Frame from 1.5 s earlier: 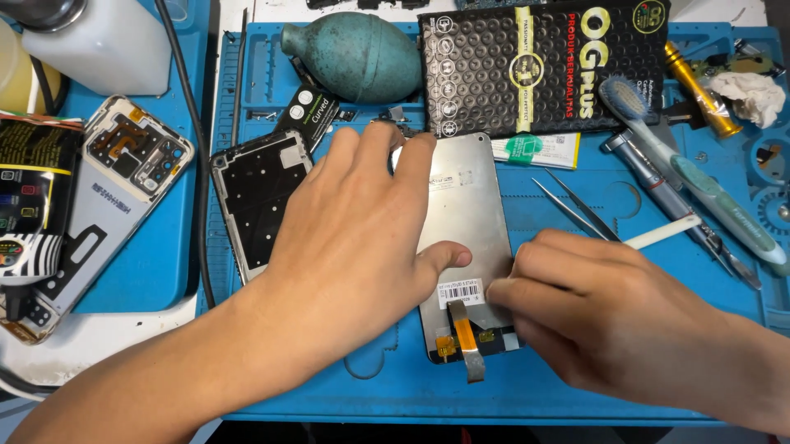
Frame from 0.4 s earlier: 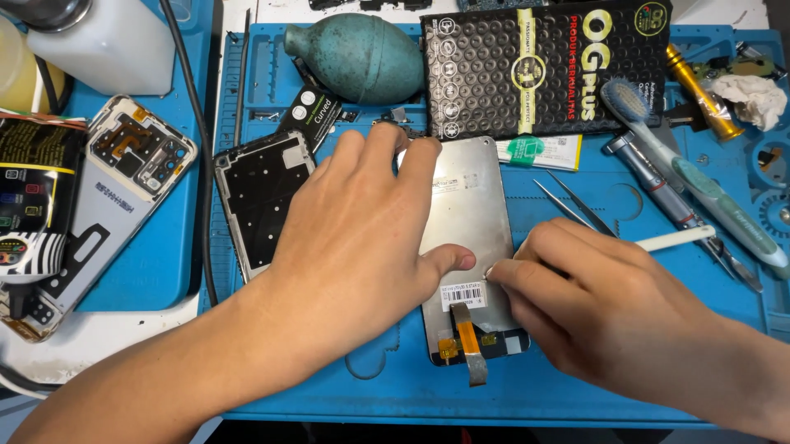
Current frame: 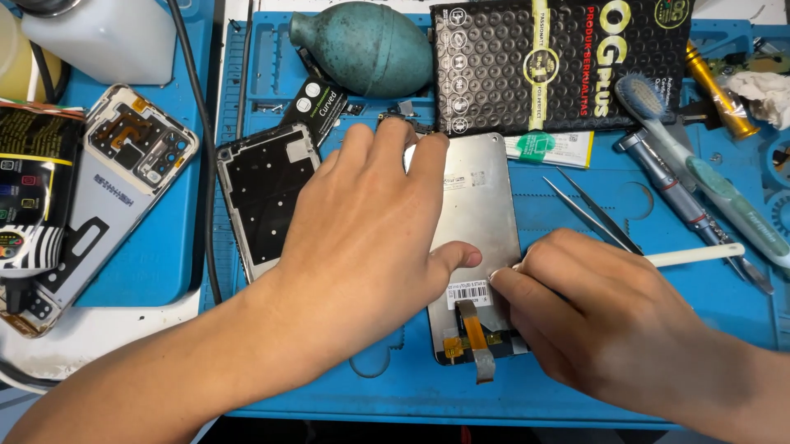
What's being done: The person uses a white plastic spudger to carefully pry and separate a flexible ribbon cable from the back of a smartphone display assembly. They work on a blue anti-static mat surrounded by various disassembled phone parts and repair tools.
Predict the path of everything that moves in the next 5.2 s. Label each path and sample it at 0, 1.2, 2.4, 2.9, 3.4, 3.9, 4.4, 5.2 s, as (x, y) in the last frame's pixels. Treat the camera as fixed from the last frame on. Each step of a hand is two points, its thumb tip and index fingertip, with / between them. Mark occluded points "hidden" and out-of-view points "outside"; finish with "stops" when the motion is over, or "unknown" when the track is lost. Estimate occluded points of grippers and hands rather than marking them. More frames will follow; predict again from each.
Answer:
white plastic spudger: (667, 259) (660, 254) (636, 235) (652, 243) (660, 238) hidden hidden (684, 251)
left hand: (475, 256)/(426, 167) (478, 251)/(421, 175) (478, 251)/(421, 177) (477, 253)/(421, 170) (476, 252)/(428, 157) (502, 247)/(502, 244) (470, 179)/(459, 193) (456, 165)/(467, 155)
right hand: (505, 292)/(520, 300) (509, 313)/(509, 303) (503, 326)/(535, 329) (512, 300)/(501, 292) (528, 319)/(513, 312) (535, 265)/(541, 246) (536, 259)/(537, 242) (516, 305)/(509, 291)

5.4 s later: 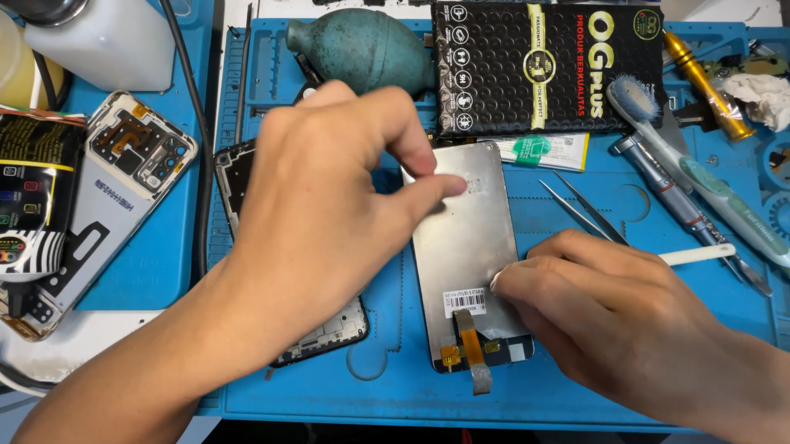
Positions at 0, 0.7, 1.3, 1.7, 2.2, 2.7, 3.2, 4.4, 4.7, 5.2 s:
white plastic spudger: (676, 258) (663, 252) (655, 256) (651, 259) (650, 259) (648, 265) (656, 260) (707, 230) (722, 231) (718, 234)
left hand: (465, 188)/(419, 176) (462, 259)/(440, 245) (444, 241)/(437, 252) (443, 242)/(438, 256) (441, 243)/(443, 251) (421, 247)/(439, 255) (436, 247)/(440, 255) (503, 316)/(489, 308) (508, 324)/(477, 321) (504, 259)/(489, 270)
right hand: (513, 301)/(502, 287) (514, 298)/(537, 312) (508, 303)/(537, 322) (510, 316)/(529, 321) (503, 314)/(552, 333) (512, 328)/(524, 332) (515, 319)/(520, 312) (549, 282)/(580, 300) (555, 270)/(578, 292) (551, 274)/(567, 292)

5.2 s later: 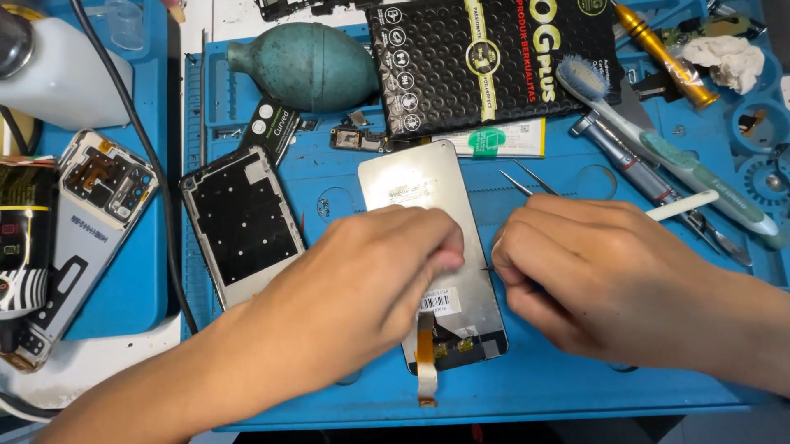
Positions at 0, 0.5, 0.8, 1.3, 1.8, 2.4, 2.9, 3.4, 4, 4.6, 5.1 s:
white plastic spudger: (664, 211) (665, 212) (664, 214) (659, 216) (645, 222) (608, 244) (601, 243) (596, 233) (587, 232) (591, 241) (580, 233)
left hand: (453, 256)/(441, 268) (332, 122)/(315, 122) (301, 72)/(258, 80) (169, 34)/(139, 75) (232, 72)/(243, 59) (420, 302)/(406, 277) (431, 319)/(435, 222) (426, 320)/(435, 226) (429, 320)/(437, 220) (423, 302)/(426, 226) (405, 296)/(425, 241)
right hand: (509, 265)/(524, 282) (493, 267)/(491, 260) (492, 269)/(485, 257) (493, 269)/(486, 255) (498, 285)/(481, 260) (482, 309)/(462, 288) (474, 314)/(463, 292) (477, 313)/(462, 296) (476, 310)/(457, 295) (462, 299)/(452, 281) (470, 294)/(448, 286)

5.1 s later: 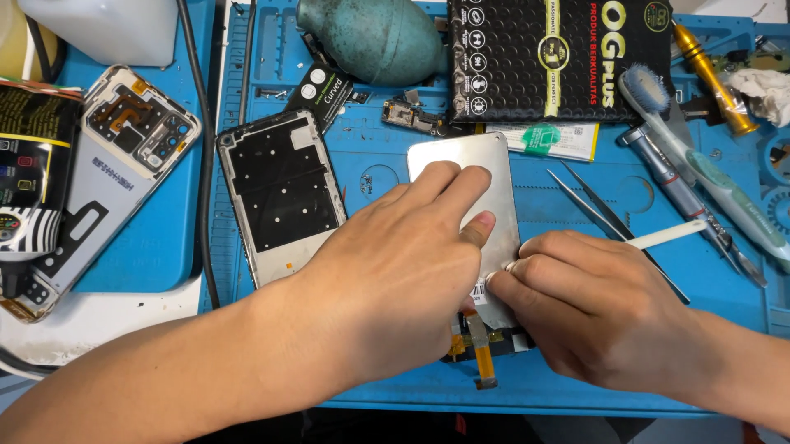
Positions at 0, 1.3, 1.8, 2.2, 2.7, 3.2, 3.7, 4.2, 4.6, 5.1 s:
white plastic spudger: (647, 241) (637, 228) (649, 229) (673, 207) (668, 210) (673, 217) (676, 267) (664, 258) (658, 263) (665, 269)
left hand: (441, 286)/(465, 233) (429, 294)/(487, 210) (444, 279)/(485, 231) (456, 284)/(454, 292) (480, 279)/(469, 295) (459, 227)/(450, 218) (390, 195)/(424, 184) (411, 234)/(425, 246) stops
right hand: (523, 290)/(495, 280) (511, 307)/(526, 305) (530, 312)/(503, 292) (532, 289)/(528, 276) (529, 296)/(536, 292) (526, 292)/(516, 271) (516, 300)/(510, 281) (510, 297)/(505, 284) (512, 315)/(501, 293) (512, 306)/(508, 289)

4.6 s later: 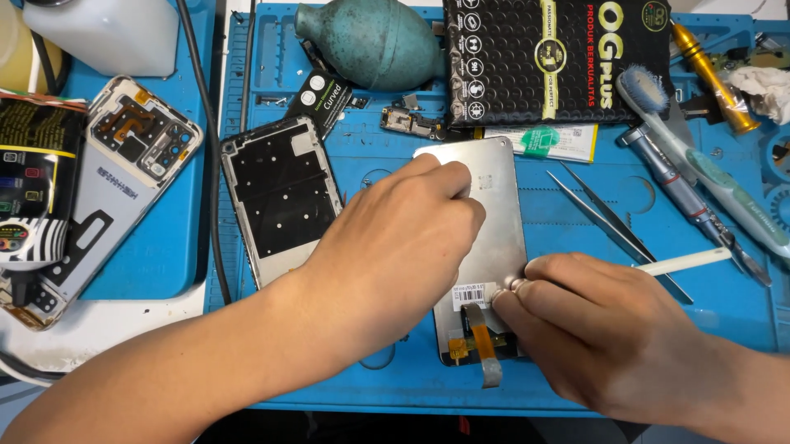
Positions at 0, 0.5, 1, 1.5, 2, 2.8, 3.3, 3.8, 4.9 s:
white plastic spudger: (660, 266) (668, 272) (669, 261) (656, 248) (668, 262) (652, 247) (652, 252) (646, 247) (656, 262)
left hand: (415, 240)/(426, 256) (413, 245)/(426, 256) (415, 249)/(430, 251) (422, 248)/(433, 247) (438, 201)/(438, 199) (440, 235)/(441, 237) (455, 229)/(438, 238) (455, 230)/(436, 239) (454, 235)/(436, 245)
right hand: (516, 319)/(504, 297) (515, 310)/(511, 293) (517, 303)/(510, 285) (521, 314)/(507, 293) (513, 298)/(507, 280) (512, 296)/(497, 285) (510, 312)/(501, 296) (510, 320)/(499, 300) (511, 298)/(497, 278)

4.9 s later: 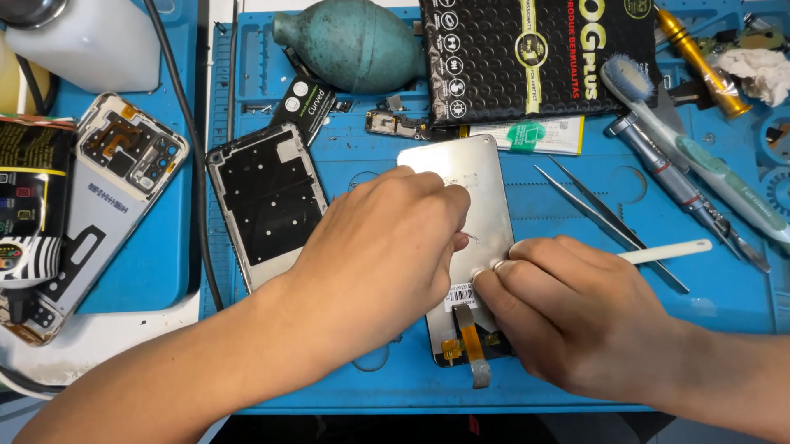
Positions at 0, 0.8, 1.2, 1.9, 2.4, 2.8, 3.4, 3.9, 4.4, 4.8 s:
white plastic spudger: (642, 255) (638, 254) (636, 259) (625, 264) (656, 253) (522, 244) (522, 234) (552, 185) (570, 152) (713, 193)
small white sticker scrap: hidden hidden hidden hidden (484, 285) (500, 239) (505, 237) (509, 244) (514, 251) (513, 251)
left hand: (442, 236)/(424, 247) (440, 237)/(434, 243) (439, 237)/(436, 243) (440, 235)/(430, 246) (456, 228)/(440, 242) (476, 226)/(498, 224) (496, 221)/(502, 227) (481, 187)/(447, 224) (477, 198)/(487, 196) (467, 213)/(475, 222)
right hand: (499, 297)/(485, 278) (497, 311)/(487, 294) (500, 321)/(486, 301) (500, 339)/(486, 318) (511, 300)/(498, 277) (537, 259)/(544, 241) (542, 248)/(545, 230) (582, 192)/(574, 182) (610, 158)/(602, 153) (543, 265)/(519, 229)

